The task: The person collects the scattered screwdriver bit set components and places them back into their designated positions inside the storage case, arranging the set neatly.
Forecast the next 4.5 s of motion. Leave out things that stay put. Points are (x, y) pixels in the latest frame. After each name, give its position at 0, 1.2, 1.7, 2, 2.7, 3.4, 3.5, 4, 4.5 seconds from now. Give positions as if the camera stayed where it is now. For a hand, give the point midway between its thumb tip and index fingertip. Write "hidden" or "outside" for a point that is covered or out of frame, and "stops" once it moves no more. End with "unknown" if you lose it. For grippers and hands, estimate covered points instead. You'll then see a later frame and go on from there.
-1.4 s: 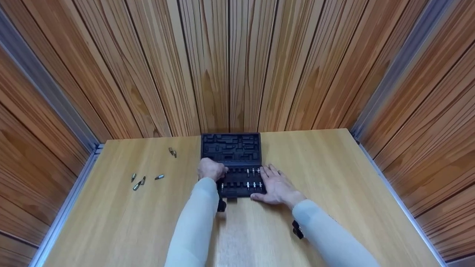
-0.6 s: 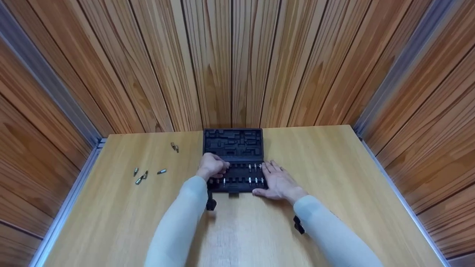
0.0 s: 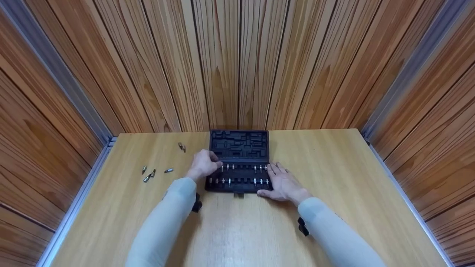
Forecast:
silver screwdriver bit socket: (169, 171) hidden hidden hidden hidden hidden hidden (180, 166) (188, 164)
left hand: (224, 163) (188, 162) (177, 166) (174, 168) (174, 170) (174, 172) (174, 172) (182, 168) (192, 167)

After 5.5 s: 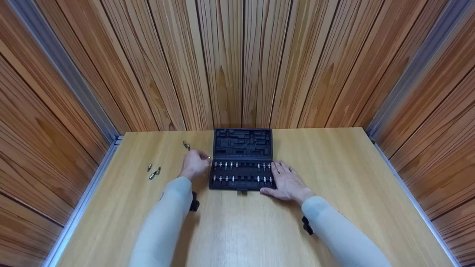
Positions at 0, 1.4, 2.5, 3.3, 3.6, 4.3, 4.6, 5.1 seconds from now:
silver screwdriver bit socket: (209, 158) (232, 162) (243, 162) hidden hidden hidden (242, 165) (242, 165)
left hand: (212, 160) (235, 165) (245, 165) (245, 164) (243, 165) (244, 163) (237, 163) (223, 162)

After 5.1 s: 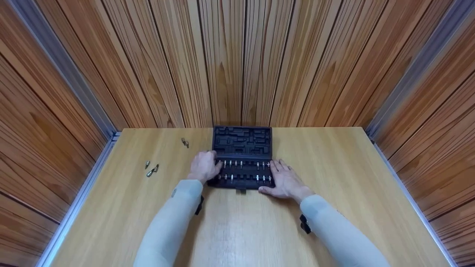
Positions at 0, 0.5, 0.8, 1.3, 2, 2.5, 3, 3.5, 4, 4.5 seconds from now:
left hand: (222, 160) (209, 162) (200, 163) (184, 165) (162, 162) (152, 164) stops

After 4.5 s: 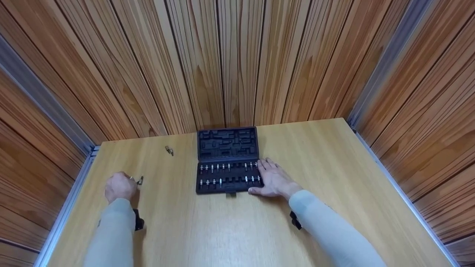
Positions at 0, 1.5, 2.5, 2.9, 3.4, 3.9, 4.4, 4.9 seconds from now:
silver screwdriver bit socket: (131, 178) (164, 162) (194, 160) (204, 160) (213, 161) (223, 163) (231, 164) hidden
left hand: (135, 180) (169, 164) (200, 162) (209, 162) (218, 163) (228, 165) (235, 165) (239, 165)

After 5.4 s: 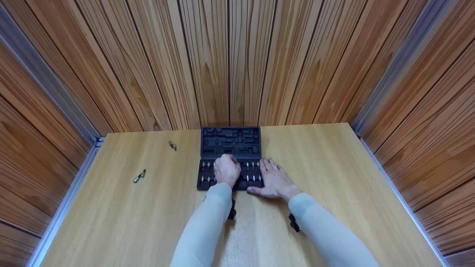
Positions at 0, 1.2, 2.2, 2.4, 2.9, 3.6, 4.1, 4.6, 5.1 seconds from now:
left hand: (241, 164) (228, 161) (184, 157) (178, 154) (172, 149) (170, 143) (172, 143) (171, 151) (169, 148)

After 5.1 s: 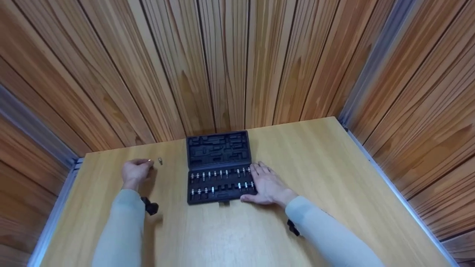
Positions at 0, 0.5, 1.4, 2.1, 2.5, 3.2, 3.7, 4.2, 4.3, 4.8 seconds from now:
silver screwdriver bit socket: (151, 161) (168, 163) (199, 167) (219, 169) (225, 170) (229, 168) (234, 170) hidden hidden hidden
left hand: (154, 162) (171, 163) (203, 166) (223, 169) (228, 170) (233, 170) stops

